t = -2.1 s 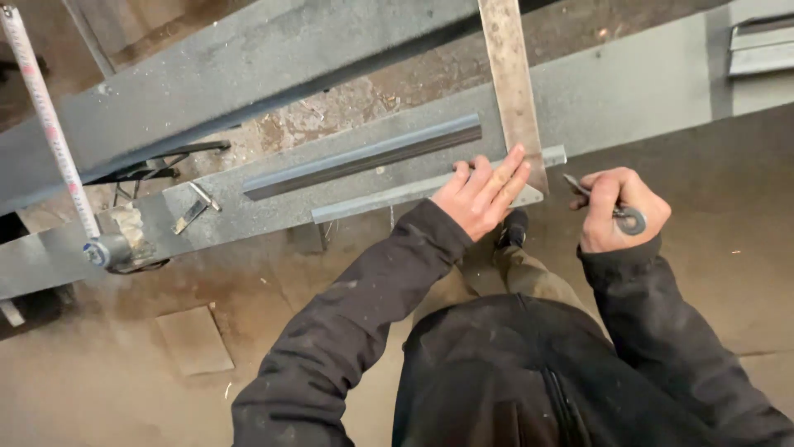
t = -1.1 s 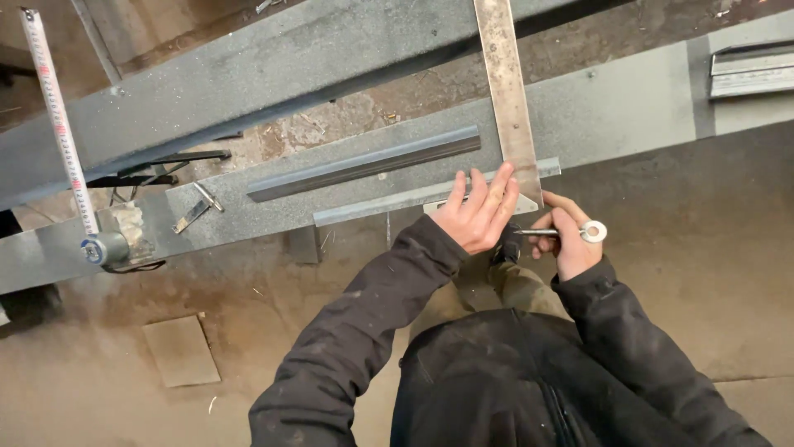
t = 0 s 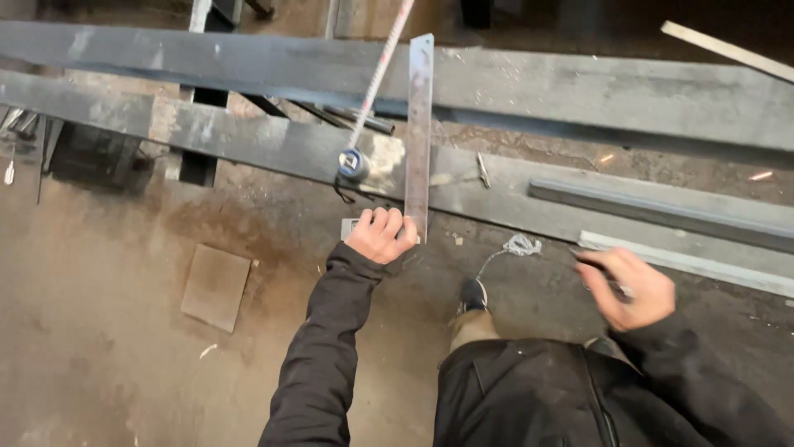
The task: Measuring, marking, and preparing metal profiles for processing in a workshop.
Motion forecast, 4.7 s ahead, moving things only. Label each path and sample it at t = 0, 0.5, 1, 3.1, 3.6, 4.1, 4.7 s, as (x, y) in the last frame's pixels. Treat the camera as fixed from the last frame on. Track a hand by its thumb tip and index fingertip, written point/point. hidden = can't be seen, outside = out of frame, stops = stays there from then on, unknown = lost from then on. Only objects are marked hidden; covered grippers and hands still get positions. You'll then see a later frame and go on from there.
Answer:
steel try square: (419, 155) (428, 134) (421, 100) stops
metal scriber with ring end: (603, 274) (530, 188) (511, 179) stops
small T-shaped punch with flat handle: (464, 175) (464, 175) (477, 172) outside (793, 273) (785, 265) (786, 265)
left hand: (398, 219)/(406, 215) (418, 214)/(413, 188) (473, 182)/(461, 167) (778, 271)/(785, 261) (774, 272)/(778, 265) (765, 265)/(768, 258) (765, 265)/(767, 259)
right hand: (584, 273)/(582, 256) (491, 214)/(525, 171) (510, 272)/(516, 247) outside outside outside outside

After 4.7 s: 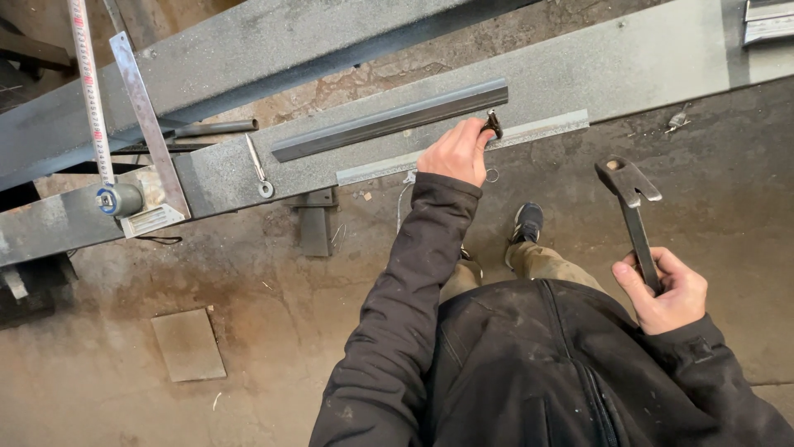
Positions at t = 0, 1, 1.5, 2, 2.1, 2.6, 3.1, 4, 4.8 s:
small T-shaped punch with flat handle: (489, 125) (491, 128) (494, 124) (494, 122) (493, 123) (491, 128) (461, 137) (562, 112) (571, 103)
steel hammer: (635, 221) (629, 202) (591, 160) (562, 143) (583, 133) (626, 123) (569, 82) (624, 80) (650, 100)
left hand: (486, 132)/(480, 126) (482, 137)/(474, 137) (484, 129)/(472, 130) (477, 127)/(472, 126) (477, 128)/(472, 126) (475, 130)/(470, 130) (464, 144)/(453, 148) (551, 111)/(547, 109) (557, 102)/(553, 105)
right hand: (619, 269)/(628, 268) (629, 257)/(628, 251) (614, 224)/(616, 229) (598, 208)/(600, 219) (607, 198)/(611, 223) (598, 195)/(614, 214) (533, 135)/(563, 152) (535, 134)/(578, 145) (559, 154)/(604, 166)

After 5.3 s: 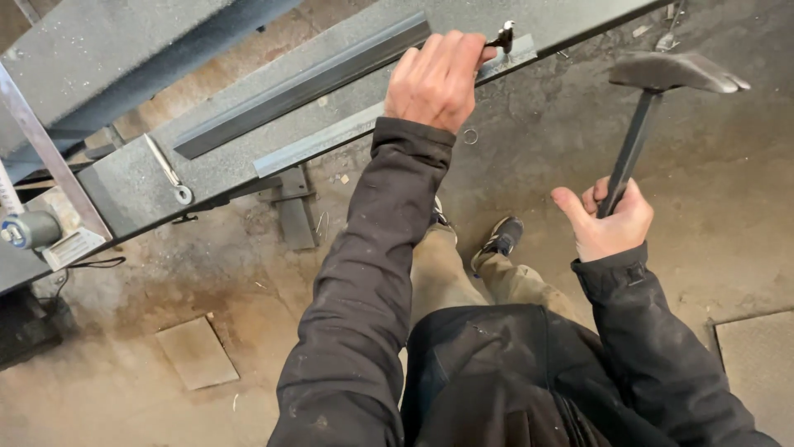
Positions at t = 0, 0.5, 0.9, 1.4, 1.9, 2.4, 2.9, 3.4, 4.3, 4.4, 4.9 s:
small T-shaped punch with flat handle: (498, 41) (496, 43) (492, 42) (491, 44) (485, 54) (476, 65) (477, 39) (451, 20) outside outside outside
steel hammer: (638, 130) (621, 151) (615, 158) (611, 161) (590, 95) (544, 87) (669, 113) outside outside stops
light grey steel angle profile: (382, 113) (382, 113) (382, 113) (382, 113) (382, 113) (382, 113) (382, 113) (382, 113) (363, 136) (392, 119) (459, 165)
left hand: (485, 39)/(475, 43) (483, 40)/(474, 45) (481, 40)/(470, 44) (477, 40)/(469, 43) (473, 45)/(462, 54) (477, 51)/(457, 59) (468, 36)/(462, 49) (437, 43)/(442, 29) (377, 21)/(396, 18) (314, 31)/(333, 30) outside
right hand: (561, 190)/(598, 200) (558, 209)/(592, 218) (558, 214)/(590, 223) (590, 211)/(597, 227) (672, 126)/(687, 176) (632, 99)/(666, 139) (696, 188)/(683, 216) (703, 67)/(728, 69) (461, 73)/(456, 57) (461, 74)/(459, 59) (550, 128)/(524, 101)

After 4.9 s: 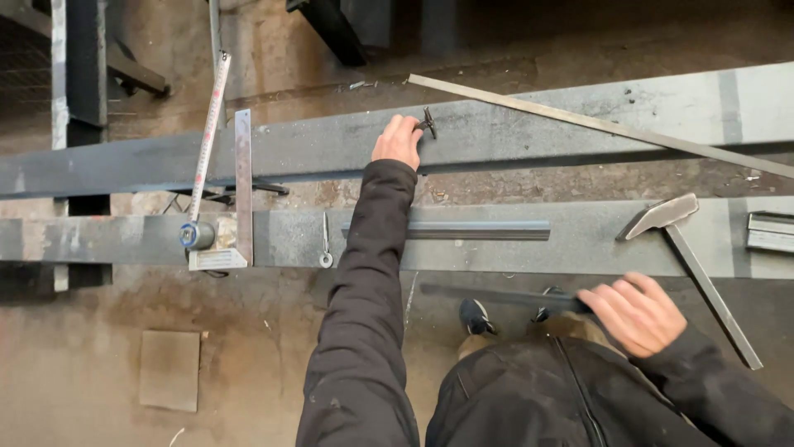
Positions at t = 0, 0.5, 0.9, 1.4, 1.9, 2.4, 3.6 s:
small T-shaped punch with flat handle: (423, 124) (438, 132) stops
light grey steel angle profile: (527, 299) (492, 248) (468, 232) (478, 232) (485, 246) (484, 264) (510, 332)
dark steel angle profile: (447, 230) (447, 230) (460, 242) (473, 240) (481, 256) (475, 276) (518, 332)
bundle of short steel profiles: (772, 232) (772, 232) (772, 232) (772, 232) hidden hidden outside
left hand: (418, 134)/(418, 129) (444, 241)/(437, 206) (433, 237)/(430, 218) (431, 239)/(431, 219) (456, 265)/(439, 241) (436, 262)/(439, 260) (510, 379)/(507, 376)
right hand: (595, 304)/(585, 283) (549, 263)/(559, 236) (525, 243)/(527, 220) (563, 252)/(572, 223) (571, 258)/(575, 230) (572, 269)/(563, 233) outside

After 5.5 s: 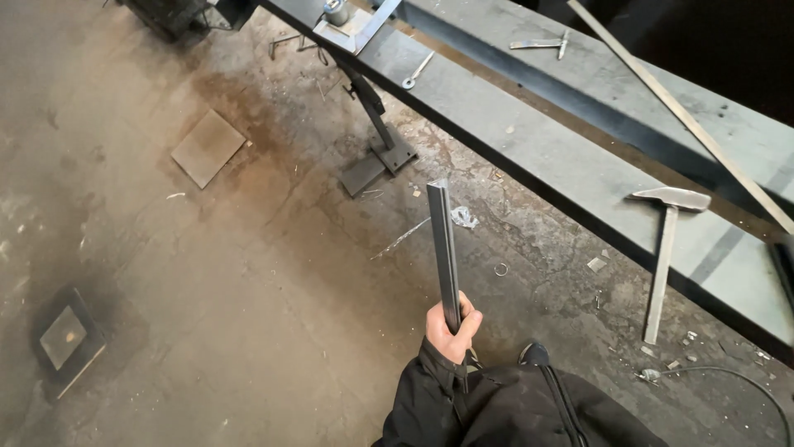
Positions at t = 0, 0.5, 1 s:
light grey steel angle profile: (449, 261) (445, 262) (436, 249)
dark steel angle profile: (440, 261) (436, 263) (429, 249)
left hand: (476, 317)/(468, 323) (468, 315)/(460, 322) (464, 303)/(458, 315)

